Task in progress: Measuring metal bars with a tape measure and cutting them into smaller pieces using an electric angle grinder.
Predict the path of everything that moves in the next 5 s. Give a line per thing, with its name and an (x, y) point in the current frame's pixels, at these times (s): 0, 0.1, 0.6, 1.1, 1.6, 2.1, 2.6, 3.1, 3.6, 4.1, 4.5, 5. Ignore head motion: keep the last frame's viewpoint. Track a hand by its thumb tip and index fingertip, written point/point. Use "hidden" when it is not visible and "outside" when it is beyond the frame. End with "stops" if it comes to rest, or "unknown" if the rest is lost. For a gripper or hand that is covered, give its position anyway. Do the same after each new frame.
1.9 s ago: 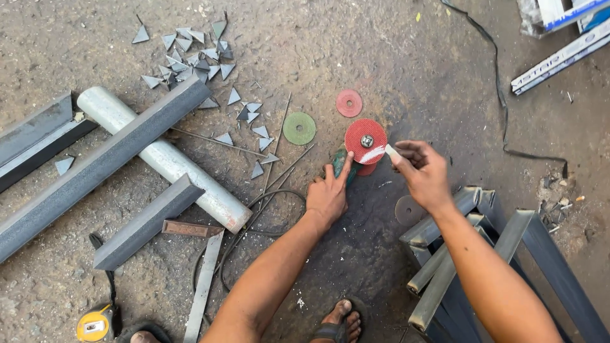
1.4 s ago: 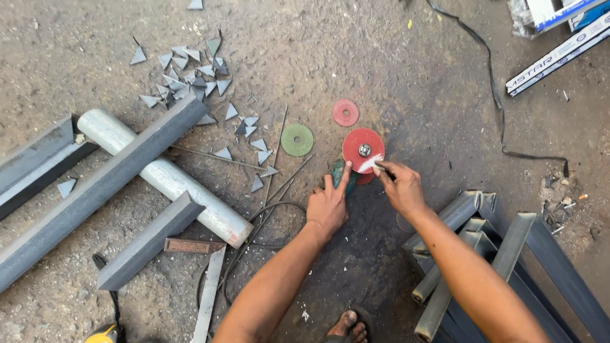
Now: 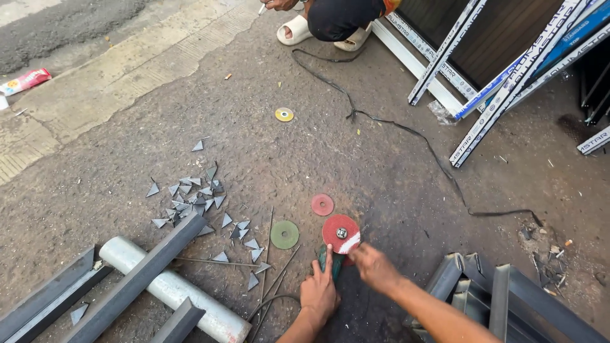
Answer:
small white chalk piece: (354, 249) (356, 246) (357, 230) (360, 211) (271, 256) (166, 326) (248, 337) outside hidden hidden hidden hidden
short grey angle iron bar: (175, 326) (175, 326) (175, 326) (175, 326) (167, 334) (161, 339) outside outside (199, 337) (194, 331) (193, 325) (189, 328)
left hand: (335, 295)/(328, 246) (337, 295)/(330, 247) (339, 291)/(329, 245) (332, 286)/(321, 246) (203, 300)/(206, 288) (146, 341)/(147, 337) outside/(150, 320) outside/(154, 324) outside/(180, 327) outside/(177, 328) outside/(192, 309) outside/(186, 305)
right hand: (357, 261)/(349, 252) (357, 251)/(352, 242) (355, 259)/(343, 253) (367, 214)/(360, 212) (279, 250)/(269, 247) (185, 316)/(181, 310) (250, 317)/(239, 336) outside (219, 332)/(216, 331) (195, 333)/outside (200, 319)/(206, 333) (194, 333)/(194, 342)

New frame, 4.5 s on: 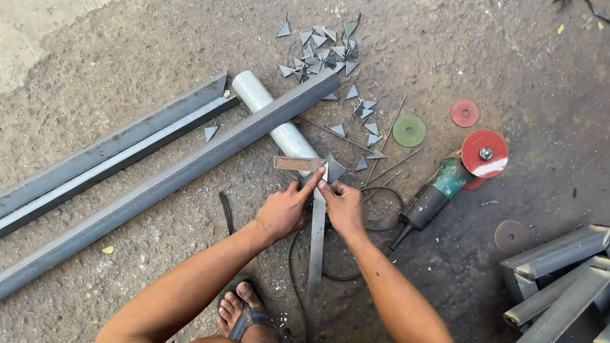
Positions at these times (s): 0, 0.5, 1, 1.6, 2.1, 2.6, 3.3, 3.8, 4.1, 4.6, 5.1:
steel try square with brown handle: (318, 212) (311, 206) (311, 205) (314, 197) (314, 193) (316, 192) (319, 193) (318, 194) stops
left hand: (300, 213)/(320, 171) (297, 210)/(318, 166) (293, 207)/(320, 166) (294, 206)/(321, 164) (290, 196)/(320, 161) (292, 194)/(321, 161) (298, 200)/(325, 168) stops
right hand: (322, 183)/(323, 196) (318, 193)/(314, 200) (312, 190)/(314, 195) (320, 178)/(319, 189) (324, 177)/(321, 190) (326, 178)/(325, 188) (327, 180)/(326, 188) stops

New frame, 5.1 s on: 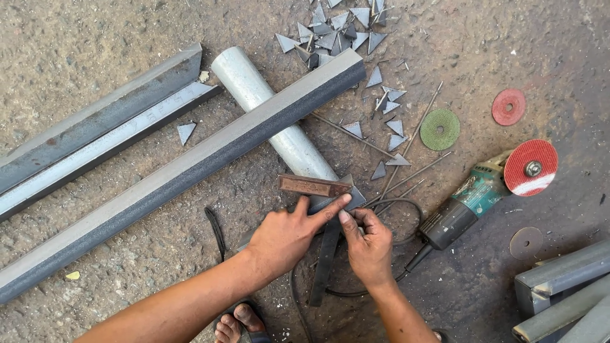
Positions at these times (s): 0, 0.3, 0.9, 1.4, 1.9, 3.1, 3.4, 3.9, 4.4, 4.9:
small white chalk piece: hidden hidden hidden hidden hidden (388, 220) (382, 218) (386, 212) (366, 202) (352, 190)
short grey angle iron bar: (319, 206) (318, 204) (320, 204) (318, 203) (323, 205) (324, 228) (325, 228) (322, 231) (324, 215) (323, 213)
steel try square with brown handle: (332, 232) (331, 231) (334, 229) (332, 229) (332, 233) (342, 232) (343, 232) (346, 245) (345, 239) (343, 235)
left hand: (309, 227)/(346, 198) (304, 229)/(346, 197) (304, 224)/(346, 194) (300, 224)/(340, 193) (298, 232)/(337, 197) (319, 243)/(336, 187) (312, 244)/(336, 188) (315, 246)/(338, 192) (313, 251)/(339, 195) (316, 242)/(341, 196)
right hand: (344, 215)/(344, 219) (342, 216)/(342, 217) (345, 211)/(343, 217) (346, 207)/(345, 220) (345, 212)/(340, 208) (391, 217)/(387, 211) (378, 216)/(381, 214) (373, 216)/(378, 201) (373, 210)/(375, 196) (363, 198)/(359, 190)

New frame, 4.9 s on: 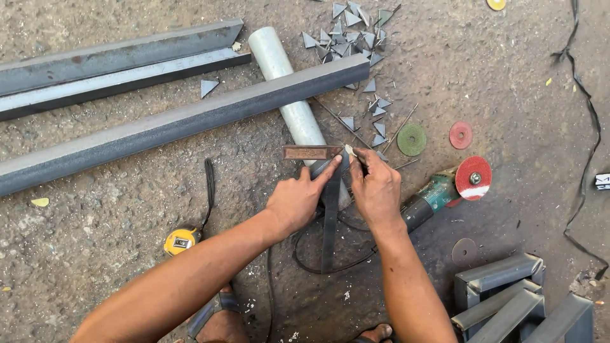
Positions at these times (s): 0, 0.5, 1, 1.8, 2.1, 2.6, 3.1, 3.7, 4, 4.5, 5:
small white chalk piece: (349, 151) (347, 150) (352, 178) (361, 148) (442, 173) outside hidden hidden hidden hidden hidden
steel try square with brown handle: (333, 192) (333, 192) (334, 194) (337, 192) (342, 193) (359, 197) (364, 190) (364, 181) (364, 181) (365, 185) (365, 188)
right hand: (357, 158)/(355, 151) (352, 162)/(348, 156) (356, 182)/(351, 175) (352, 158)/(347, 153) (348, 216)/(342, 214) (375, 192)/(374, 188) (336, 193)/(333, 196) (341, 183)/(334, 184) stops

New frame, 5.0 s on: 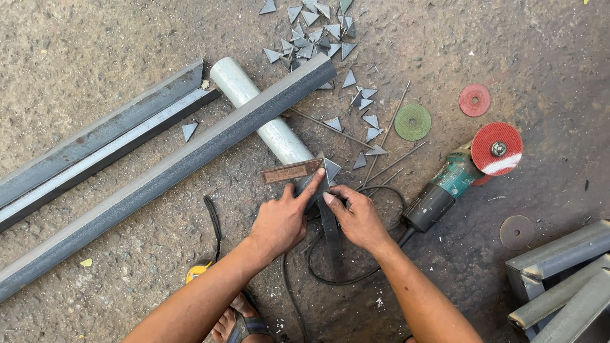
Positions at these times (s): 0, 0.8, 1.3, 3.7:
steel try square with brown handle: (327, 205) (325, 212) (386, 182) hidden
left hand: (298, 217)/(319, 171) (301, 220)/(318, 172) (307, 222)/(296, 193) unknown
right hand: (326, 193)/(323, 193) (323, 197)/(321, 199) (404, 140)/(395, 148) (467, 219)/(485, 220)

